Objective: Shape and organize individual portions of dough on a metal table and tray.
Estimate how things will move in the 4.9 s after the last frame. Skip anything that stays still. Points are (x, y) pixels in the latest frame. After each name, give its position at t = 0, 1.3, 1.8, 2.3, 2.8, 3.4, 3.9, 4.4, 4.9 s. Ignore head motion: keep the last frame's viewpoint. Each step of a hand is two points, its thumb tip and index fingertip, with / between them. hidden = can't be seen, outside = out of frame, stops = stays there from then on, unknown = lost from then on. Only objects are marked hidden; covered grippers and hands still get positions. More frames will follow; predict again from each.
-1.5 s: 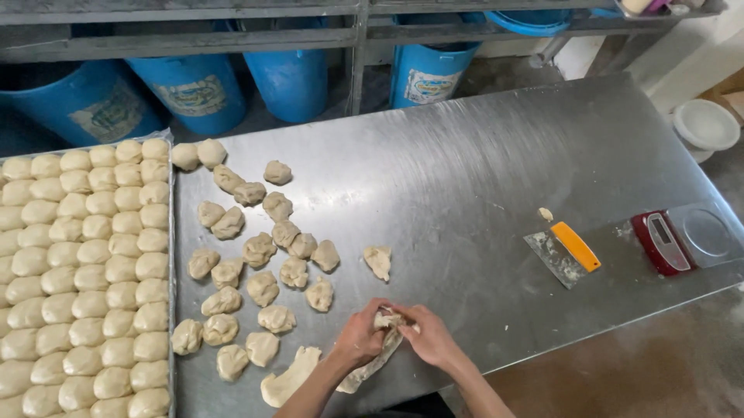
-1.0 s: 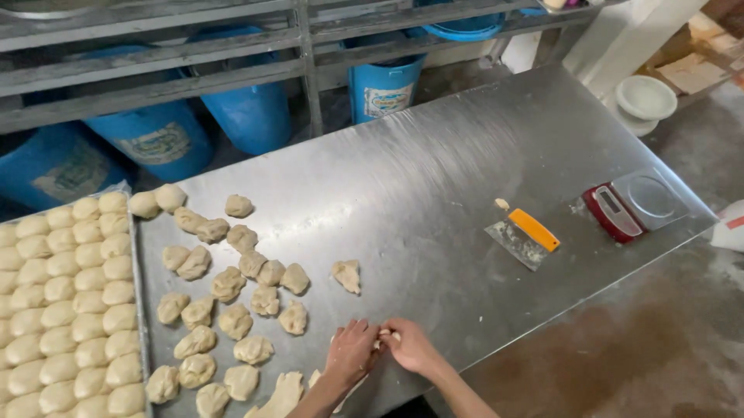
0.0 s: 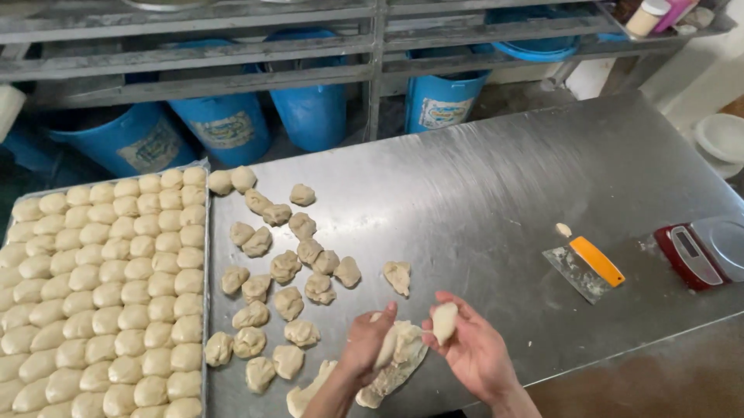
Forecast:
orange-handled dough scraper: (586, 268) (601, 263) (591, 268) stops
rounded dough portion: (444, 322) hidden (365, 304) (384, 321) (395, 333) (382, 331) (392, 325) (387, 332) (388, 342)
tiny dough scrap: (563, 230) (552, 209) hidden hidden hidden hidden hidden hidden hidden
left hand: (387, 308)/(391, 320) (363, 341)/(371, 323) (365, 289)/(365, 275) (385, 318)/(387, 291) (376, 340)/(391, 314) (372, 336)/(378, 301) (377, 343)/(366, 280) (369, 336)/(379, 300) (368, 296)/(406, 312)
right hand: (462, 310)/(442, 297) (549, 215)/(555, 216) (403, 288)/(399, 264) (410, 314)/(406, 295) (408, 337)/(400, 323) (400, 331)/(403, 319) (404, 340)/(399, 318) (416, 328)/(404, 309) (414, 337)/(403, 324)

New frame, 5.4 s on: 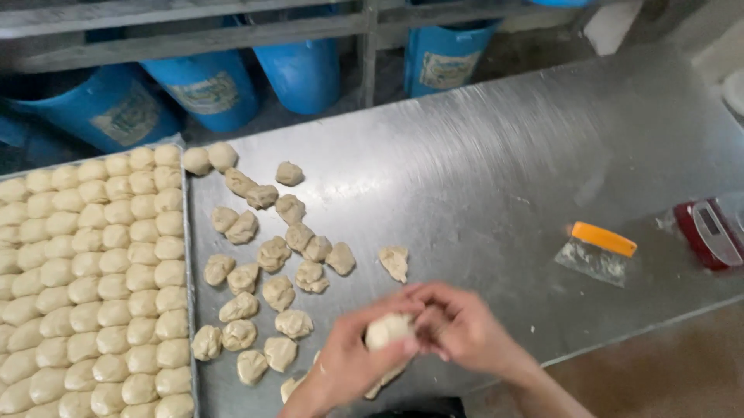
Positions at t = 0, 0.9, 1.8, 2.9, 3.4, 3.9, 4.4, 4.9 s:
large dough slab: (386, 379) (372, 354) (400, 356) stops
rounded dough portion: (389, 333) (378, 284) stops
folded dough lump: hidden (414, 318) (500, 327) (395, 306) (399, 333) (402, 388) outside (473, 350)
left hand: (410, 327)/(414, 297) (416, 331)/(412, 322) (413, 269)/(399, 241) (391, 300)/(401, 295) (408, 343)/(404, 328) (400, 397)/(404, 359) outside/(439, 392) (469, 373)/(463, 318)
right hand: (423, 317)/(410, 301) (402, 324)/(411, 303) (511, 305)/(494, 314) (456, 291)/(449, 259) (480, 318)/(474, 318) outside/(458, 362) outside (508, 357)/(510, 343)

